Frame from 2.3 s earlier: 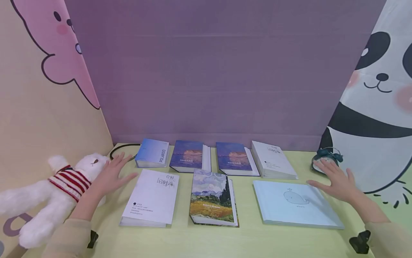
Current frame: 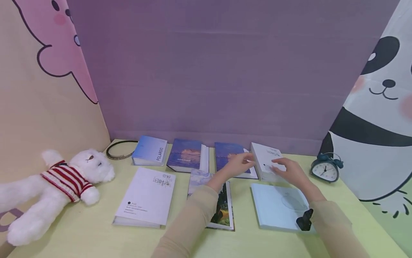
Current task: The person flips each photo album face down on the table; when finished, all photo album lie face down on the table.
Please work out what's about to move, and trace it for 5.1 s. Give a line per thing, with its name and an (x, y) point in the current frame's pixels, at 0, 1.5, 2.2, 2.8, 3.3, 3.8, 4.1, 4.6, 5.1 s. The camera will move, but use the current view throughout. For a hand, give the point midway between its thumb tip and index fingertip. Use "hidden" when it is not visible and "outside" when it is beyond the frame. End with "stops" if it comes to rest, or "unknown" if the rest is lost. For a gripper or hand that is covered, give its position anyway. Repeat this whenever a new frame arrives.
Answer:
white photo album: (269, 161) (269, 161) (270, 158) (270, 155) (270, 154) (276, 153) (278, 153) (279, 154) (283, 157)
left hand: (261, 158) (267, 167) (269, 163) (269, 157) (269, 155) (275, 160) (277, 163) (277, 167) (280, 172)
right hand: (277, 164) (274, 172) (278, 162) (279, 156) (277, 151) (287, 150) (291, 151) (287, 152) (301, 156)

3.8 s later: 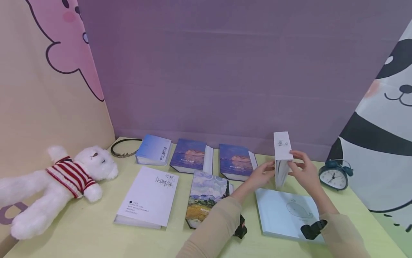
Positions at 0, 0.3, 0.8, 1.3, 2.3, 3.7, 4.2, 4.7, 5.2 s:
white photo album: (282, 158) (285, 158) (285, 158) (290, 161) (286, 167) stops
left hand: (281, 165) (283, 168) (283, 172) (285, 177) (285, 181) (284, 177) (277, 163) (255, 154) (238, 155)
right hand: (294, 155) (298, 156) (294, 157) (308, 162) unknown

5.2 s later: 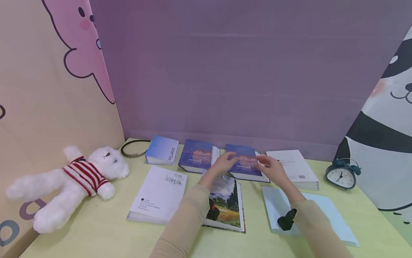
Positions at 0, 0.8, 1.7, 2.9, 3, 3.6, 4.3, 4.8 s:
purple sunset photo album: (245, 161) (245, 160) (244, 159) (245, 155) (246, 155) (242, 153) (238, 150) (237, 148)
left hand: (245, 155) (237, 163) (238, 157) (242, 152) (242, 152) (242, 151) (240, 147) (240, 147)
right hand: (262, 160) (257, 168) (250, 166) (251, 161) (251, 161) (250, 159) (247, 154) (247, 152)

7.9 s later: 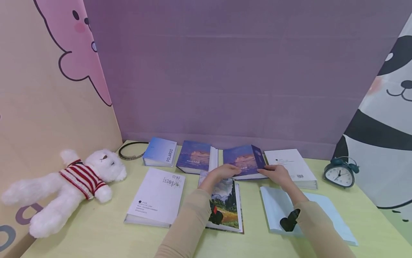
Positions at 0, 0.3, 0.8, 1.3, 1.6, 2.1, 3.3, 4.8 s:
left hand: (248, 168) (249, 169) (249, 170) (248, 168) (243, 161) (229, 152) (196, 153) (191, 151)
right hand: (267, 168) (266, 172) (263, 171) (261, 165) (253, 159) (236, 156) (214, 165) (213, 165)

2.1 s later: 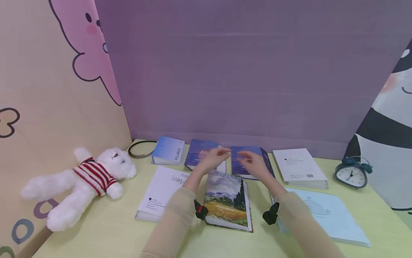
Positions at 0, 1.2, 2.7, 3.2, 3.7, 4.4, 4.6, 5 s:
purple sunset photo album: (203, 156) (206, 155) (206, 151) (204, 149) (205, 147) (203, 146) stops
left hand: (238, 151) (204, 152) (199, 150) (197, 146) (201, 142) (203, 147) stops
right hand: (245, 155) (222, 164) (221, 164) (216, 161) (213, 156) (213, 151) stops

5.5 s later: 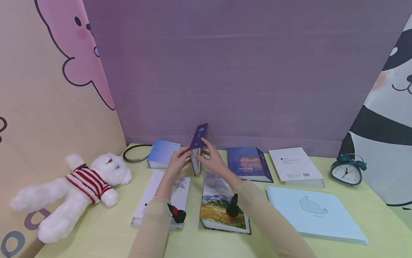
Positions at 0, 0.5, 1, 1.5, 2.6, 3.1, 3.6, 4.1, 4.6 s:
purple sunset photo album: (199, 147) (200, 149) (204, 151) (204, 156) (202, 159) stops
left hand: (200, 147) (201, 153) (205, 158) (204, 161) stops
right hand: (208, 146) (210, 145) (216, 149) (222, 154) (220, 164) (218, 164) (218, 164) (219, 164) (217, 158)

